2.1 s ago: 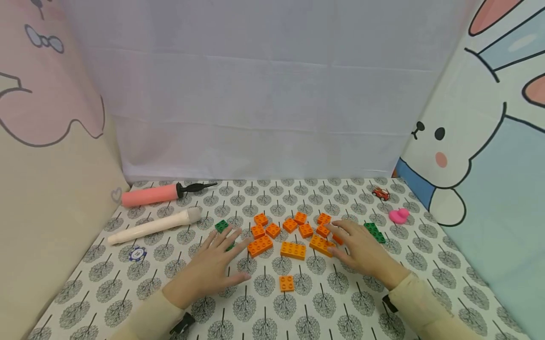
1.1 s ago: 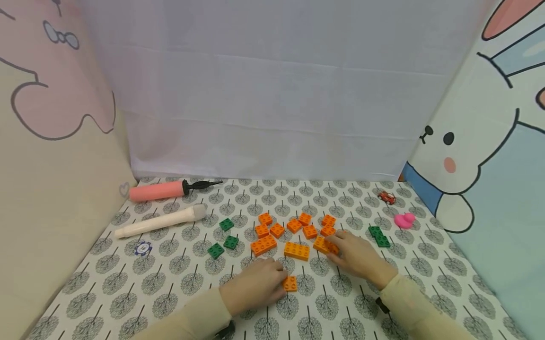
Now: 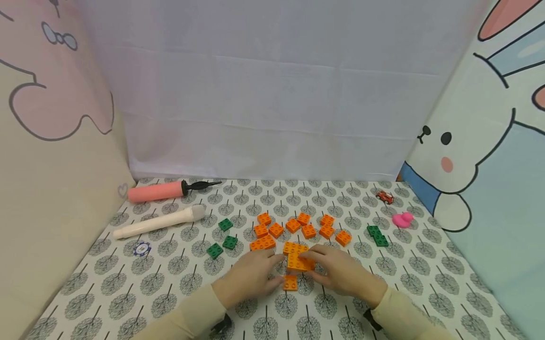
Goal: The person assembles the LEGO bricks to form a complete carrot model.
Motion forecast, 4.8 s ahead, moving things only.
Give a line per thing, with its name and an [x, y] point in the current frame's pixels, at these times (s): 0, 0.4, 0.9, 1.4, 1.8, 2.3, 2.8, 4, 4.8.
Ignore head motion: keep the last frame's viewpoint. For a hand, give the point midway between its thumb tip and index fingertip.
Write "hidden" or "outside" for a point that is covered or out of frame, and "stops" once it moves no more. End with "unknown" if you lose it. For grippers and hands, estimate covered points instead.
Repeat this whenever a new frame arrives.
long light-orange LEGO brick: [301, 263] [290, 273] [291, 278] stops
long light-orange LEGO brick: [295, 248] [295, 248] [295, 248] [295, 248] [295, 248] [295, 248] [295, 248] [295, 250] [309, 270]
left hand: [283, 269] [284, 275] [285, 279] stops
right hand: [301, 265] [289, 275] [291, 281] [291, 282] [291, 281] [291, 281] [291, 281] [295, 251] [310, 270]

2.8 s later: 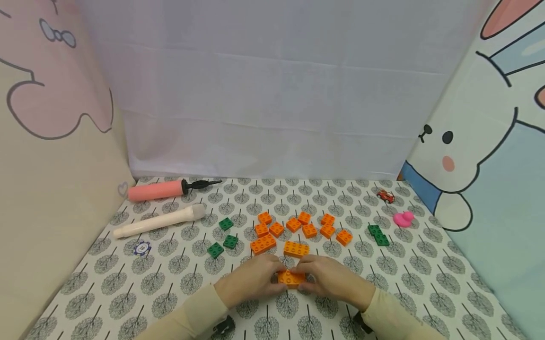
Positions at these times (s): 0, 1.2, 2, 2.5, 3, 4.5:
long light-orange LEGO brick: [296, 249] [296, 249] [310, 269] [307, 275] stops
left hand: [286, 281] [287, 280] [287, 280] [287, 280] [287, 281] [264, 246]
right hand: [292, 281] [296, 250] [311, 270] [307, 275] stops

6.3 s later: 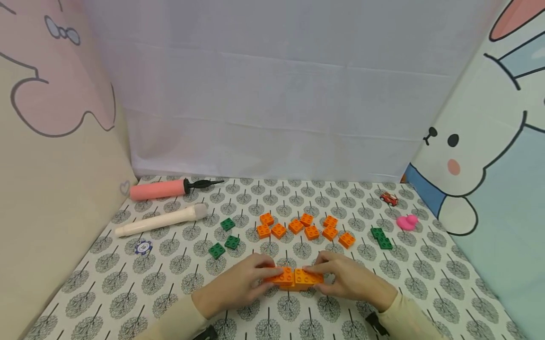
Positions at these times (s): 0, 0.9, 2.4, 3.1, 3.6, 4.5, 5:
small square orange LEGO brick: [347, 240] [347, 240] [347, 240] [347, 240] [346, 240] [317, 271] [315, 274]
right hand: [308, 278] [306, 277] [304, 277] [342, 234] [344, 239] [317, 271] [314, 274]

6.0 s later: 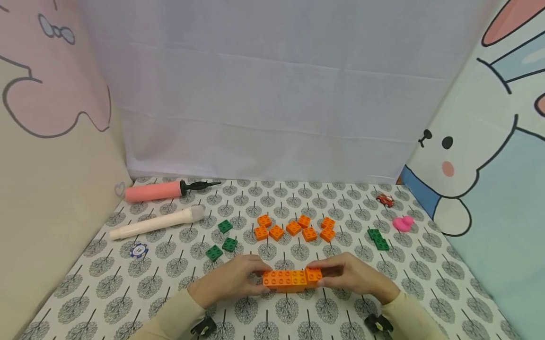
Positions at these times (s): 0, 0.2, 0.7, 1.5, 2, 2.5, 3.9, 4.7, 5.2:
small square orange LEGO brick: [327, 234] [327, 234] [327, 234] [327, 234] [327, 234] [309, 248] [301, 275] stops
right hand: [312, 274] [312, 275] [314, 275] [325, 231] [325, 234] [308, 247] [298, 276] stops

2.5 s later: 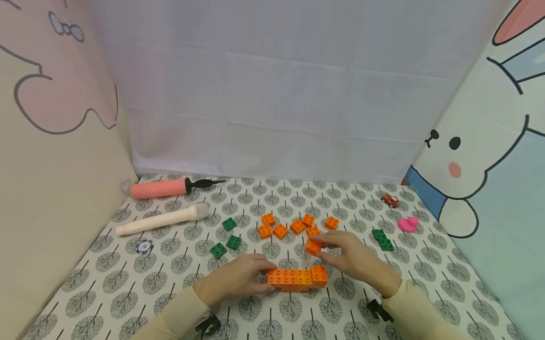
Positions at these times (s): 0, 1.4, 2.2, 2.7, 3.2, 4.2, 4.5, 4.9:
small square orange LEGO brick: [313, 247] [305, 274] stops
small square orange LEGO brick: [332, 223] [332, 223] [332, 223] [332, 223] [332, 223] [332, 222] [318, 232] [295, 261]
right hand: [312, 246] [302, 275] [301, 275] [300, 274] [320, 236] [330, 221] [316, 235] [295, 263]

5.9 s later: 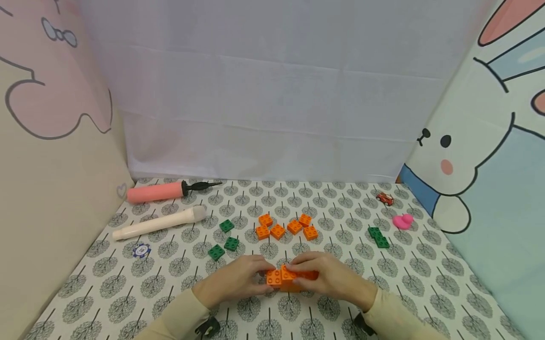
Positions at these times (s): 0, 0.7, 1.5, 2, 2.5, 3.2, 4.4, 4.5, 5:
small square orange LEGO brick: [262, 232] [262, 232] [262, 232] [262, 232] [262, 232] [262, 231] [271, 262] [272, 268] [274, 273]
left hand: [274, 281] [275, 281] [274, 281] [274, 282] [264, 248] [266, 233] [270, 264] [272, 270] [274, 277]
right hand: [288, 276] [288, 276] [296, 277] [311, 274] stops

